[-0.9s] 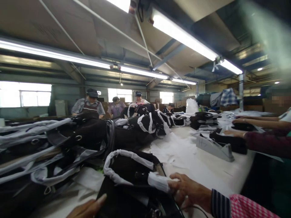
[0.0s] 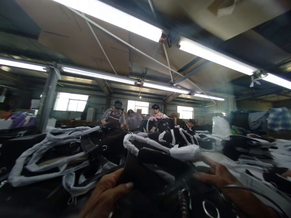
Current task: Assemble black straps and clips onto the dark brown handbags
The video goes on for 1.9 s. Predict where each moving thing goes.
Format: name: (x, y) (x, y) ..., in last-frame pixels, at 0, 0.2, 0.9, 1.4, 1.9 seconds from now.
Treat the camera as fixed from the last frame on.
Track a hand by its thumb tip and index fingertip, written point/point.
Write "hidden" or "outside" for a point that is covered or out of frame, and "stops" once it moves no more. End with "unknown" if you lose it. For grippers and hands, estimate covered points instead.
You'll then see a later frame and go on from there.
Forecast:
dark handbag with white-wrapped handles: (164, 185) (156, 168) (135, 179) hidden hidden
left hand: (135, 185)/(132, 198) (134, 163)/(137, 158) (106, 170)/(106, 167) (77, 156)/(79, 160) outside
right hand: (194, 176)/(186, 157) (179, 155)/(180, 143) unknown

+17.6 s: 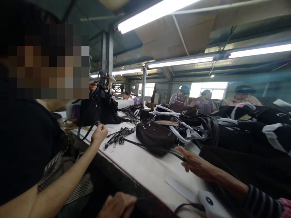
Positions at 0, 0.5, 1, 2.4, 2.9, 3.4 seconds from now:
long black strap: (170, 153) (169, 157) (171, 157) (227, 180) outside outside
short black strap with buckle: hidden hidden (110, 144) outside outside outside
left hand: (118, 127)/(118, 130) (135, 148)/(136, 149) (120, 138)/(119, 139) outside/(237, 206) unknown
right hand: (185, 164)/(176, 153) (152, 154)/(149, 154) (145, 155)/(144, 152) (215, 191)/(206, 183) outside/(245, 207) outside

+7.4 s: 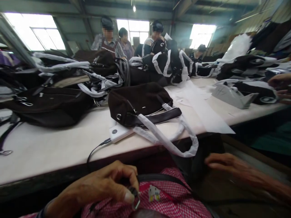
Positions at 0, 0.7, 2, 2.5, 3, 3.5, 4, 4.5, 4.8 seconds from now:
long black strap: (159, 178) (138, 181) (123, 168) (122, 169) (120, 158) (113, 176) (112, 177) (111, 177) (107, 179)
short black strap with buckle: (134, 195) (132, 193) (107, 163) (108, 163) (123, 172) (100, 183) (107, 187) (108, 187) (96, 193)
left hand: (133, 206)/(140, 198) (133, 205)/(136, 195) (104, 154)/(113, 150) (110, 155)/(116, 150) (124, 164)/(130, 161) (98, 172)/(103, 164) (104, 174)/(112, 165) (107, 176)/(114, 173) (89, 182)/(91, 180)
right hand: (194, 169)/(193, 171) (145, 185)/(144, 189) (134, 178)/(136, 188) (133, 178)/(135, 189) (127, 167)/(125, 166) (130, 189)/(132, 185) (127, 185)/(128, 172) (123, 185)/(123, 169) (135, 189)/(131, 168)

